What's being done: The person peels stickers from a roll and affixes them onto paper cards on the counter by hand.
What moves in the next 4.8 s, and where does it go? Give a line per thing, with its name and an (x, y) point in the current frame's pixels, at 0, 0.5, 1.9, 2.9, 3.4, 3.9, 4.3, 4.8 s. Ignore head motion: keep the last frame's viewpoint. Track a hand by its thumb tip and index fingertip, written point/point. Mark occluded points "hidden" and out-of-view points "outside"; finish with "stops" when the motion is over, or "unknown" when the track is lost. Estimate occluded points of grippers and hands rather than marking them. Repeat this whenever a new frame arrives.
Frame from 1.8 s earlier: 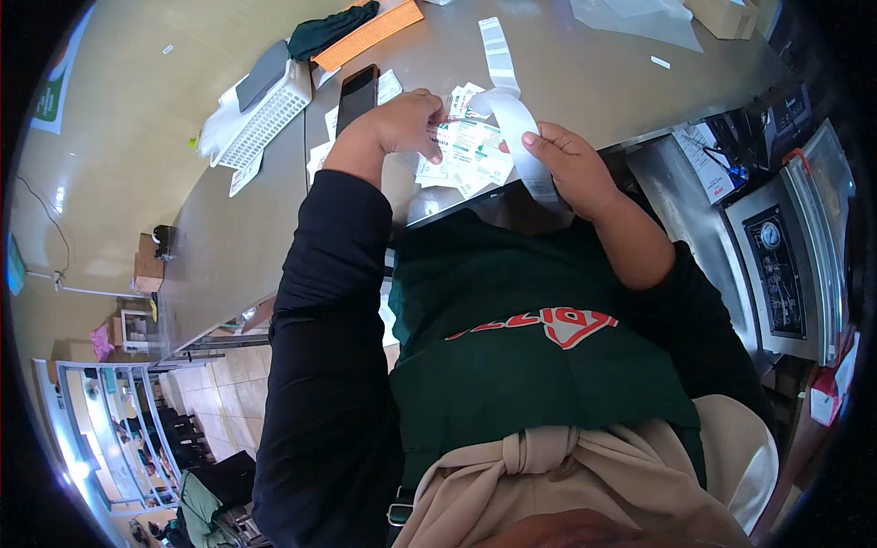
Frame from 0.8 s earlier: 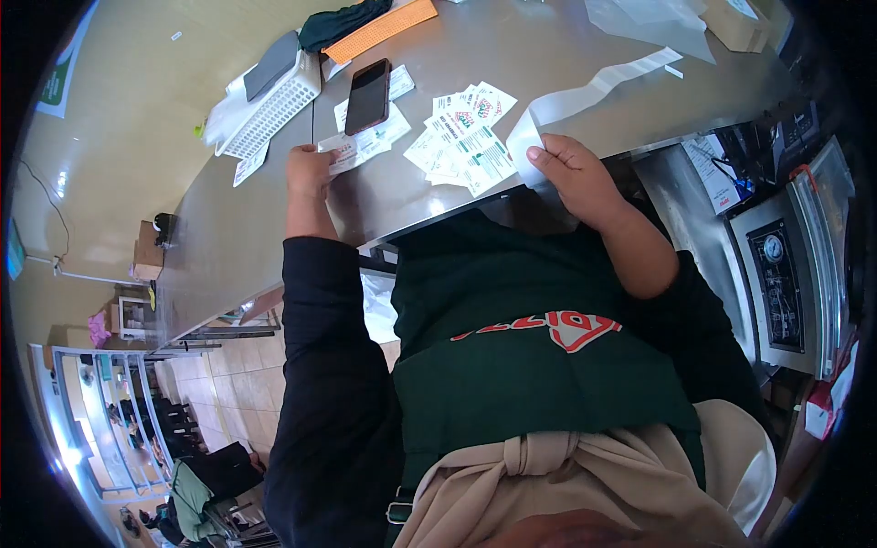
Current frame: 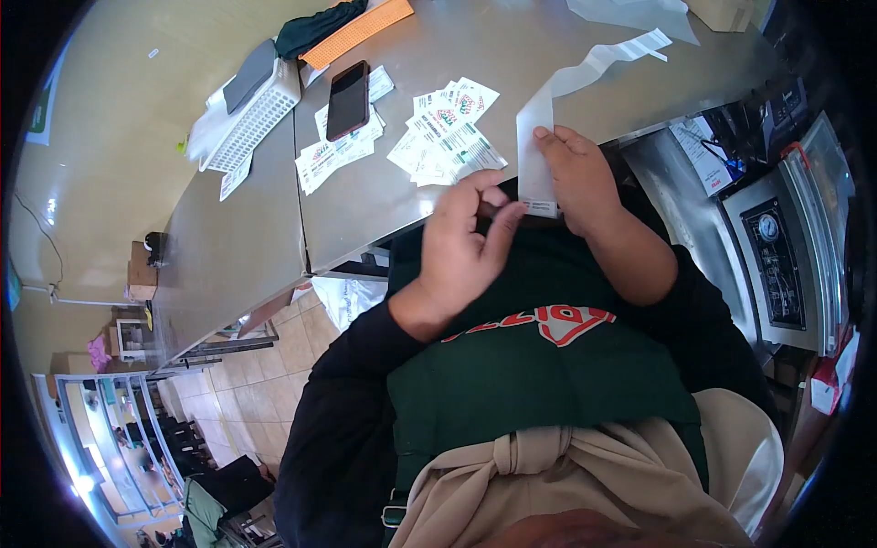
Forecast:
long white sticker backing strip: (534, 123) (531, 132) (493, 132) (489, 129) (544, 119) (547, 119) (548, 118) (470, 148)
small white printed sticker: (540, 208) (525, 215) (464, 154) hidden hidden hidden hidden hidden
left hand: (514, 209)/(504, 185) (514, 221)/(512, 207) (450, 149)/(452, 146) (439, 154)/(461, 107) (438, 159)/(446, 114) (439, 156)/(447, 113) (439, 155)/(448, 116) (436, 151)/(429, 129)
right hand: (538, 130)/(522, 145) (534, 140)/(515, 148) (505, 163)/(516, 177) (508, 163)/(515, 178) (551, 122)/(520, 126) (555, 119)/(526, 117) (555, 119)/(526, 117) (519, 201)/(512, 189)

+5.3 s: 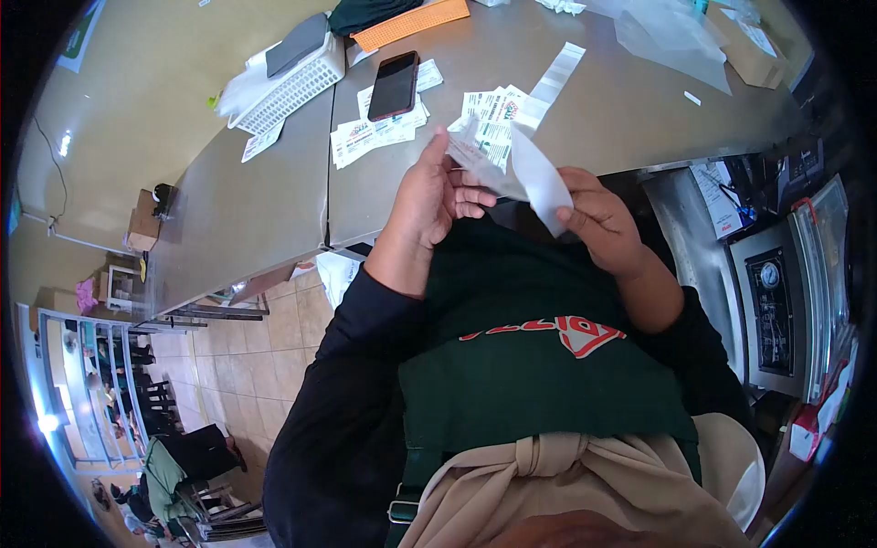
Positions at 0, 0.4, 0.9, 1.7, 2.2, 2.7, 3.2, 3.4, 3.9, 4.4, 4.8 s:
long white sticker backing strip: (532, 162) (562, 150) (579, 153) (584, 154) (578, 137) (547, 132) (516, 155) (524, 158) (549, 167) (561, 166) (546, 136)
printed pizza label card: (481, 162) (429, 164) (373, 132) stops
printed pizza label card: hidden (484, 139) (484, 139) (484, 139) (523, 145) (514, 139) (516, 147) (505, 146) (495, 185) (476, 175) (472, 171)
stack of printed pizza label cards: (489, 121) (489, 121) (489, 121) (489, 121) (489, 121) (498, 128) (508, 147) (504, 148) (495, 188) (476, 177) (473, 172)
left hand: (444, 129)/(485, 160) (386, 138)/(390, 146) (346, 122)/(336, 128) (393, 114)/(372, 108) (503, 167)/(475, 140) (520, 195)/(509, 170) (514, 116)/(522, 100) (514, 126)/(520, 107) (484, 183)/(480, 146) (479, 184)/(460, 156) (481, 180)/(458, 148)
right hand: (560, 215)/(552, 216) (583, 190)/(568, 183) (594, 188)/(580, 177) (591, 184)/(578, 195) (582, 169)/(575, 159) (553, 163)/(547, 173) (519, 210)/(526, 201) (533, 206)/(538, 197) (543, 188)/(545, 184) (541, 196)/(536, 180) (520, 161)/(530, 143)

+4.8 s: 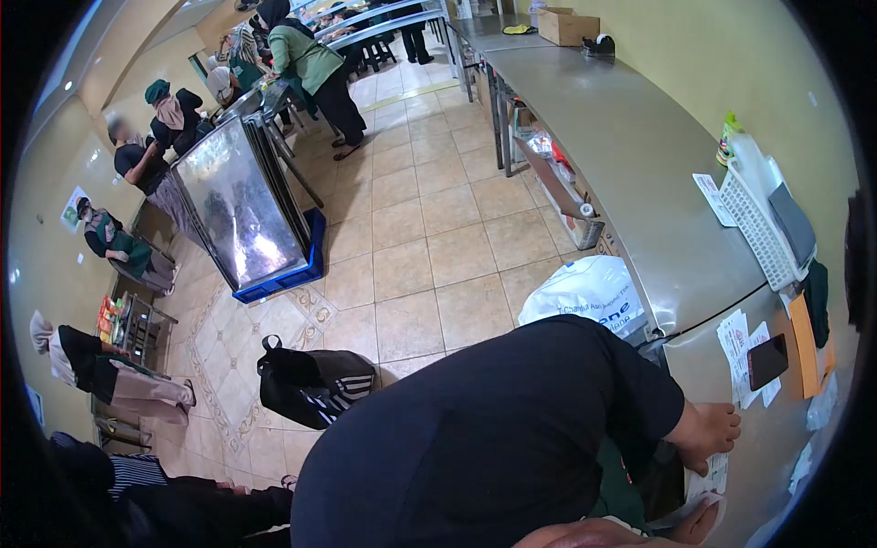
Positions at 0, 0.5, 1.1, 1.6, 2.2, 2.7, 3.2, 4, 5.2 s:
long white sticker backing strip: (715, 512) (719, 510) (710, 526) (709, 529) outside (675, 546) (686, 546) (688, 525) (675, 537)
printed pizza label card: (708, 474) (709, 474) (716, 480) (723, 484) (725, 510) (725, 510) (725, 510) (725, 510) (714, 475)
small white printed sticker: hidden hidden hidden hidden hidden (662, 545) (706, 502) (708, 469) hidden
left hand: (699, 475)/(721, 448) (702, 474)/(722, 445) (701, 471)/(727, 448) (716, 466)/(739, 446) outside (662, 537)/(682, 533) (707, 497)/(708, 498) (711, 466)/(710, 457) (717, 419)/(729, 424)
right hand: (706, 502)/(712, 496) (709, 499)/(715, 496) (702, 510)/(707, 501) (710, 531)/(702, 524) outside outside outside/(681, 542) (678, 518)/(692, 507) (678, 505)/(685, 497)

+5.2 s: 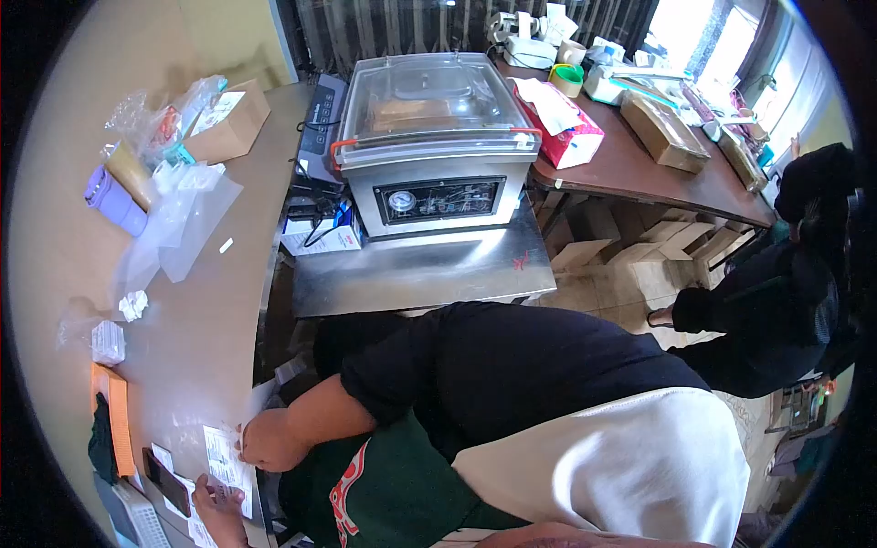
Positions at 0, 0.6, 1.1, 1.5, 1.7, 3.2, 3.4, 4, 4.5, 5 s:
long white sticker backing strip: (260, 400) (247, 430) (245, 442) (242, 443) (240, 448) (266, 460) (265, 454) (252, 437) stops
printed pizza label card: (223, 466) (195, 497) (206, 529) (198, 525) (189, 529) stops
small white printed sticker: hidden hidden hidden hidden hidden (280, 470) (254, 475) (232, 463) (239, 459) hidden
left hand: (223, 494)/(209, 476) (206, 516)/(205, 514) (202, 535)/(203, 535) (177, 530)/(171, 543) (193, 509)/(183, 512) (287, 479)/(272, 482) (263, 487)/(254, 489) (230, 473)/(229, 473) (233, 467)/(224, 476) (239, 496)/(213, 478)
right hand: (261, 464)/(254, 456) (266, 462)/(268, 458) (259, 461)/(249, 460) (254, 459)/(253, 457) (242, 445)/(252, 446) (260, 452)/(267, 462) (254, 445)/(266, 452) (270, 462)/(253, 457) (271, 462)/(256, 456) (279, 465)/(273, 460)

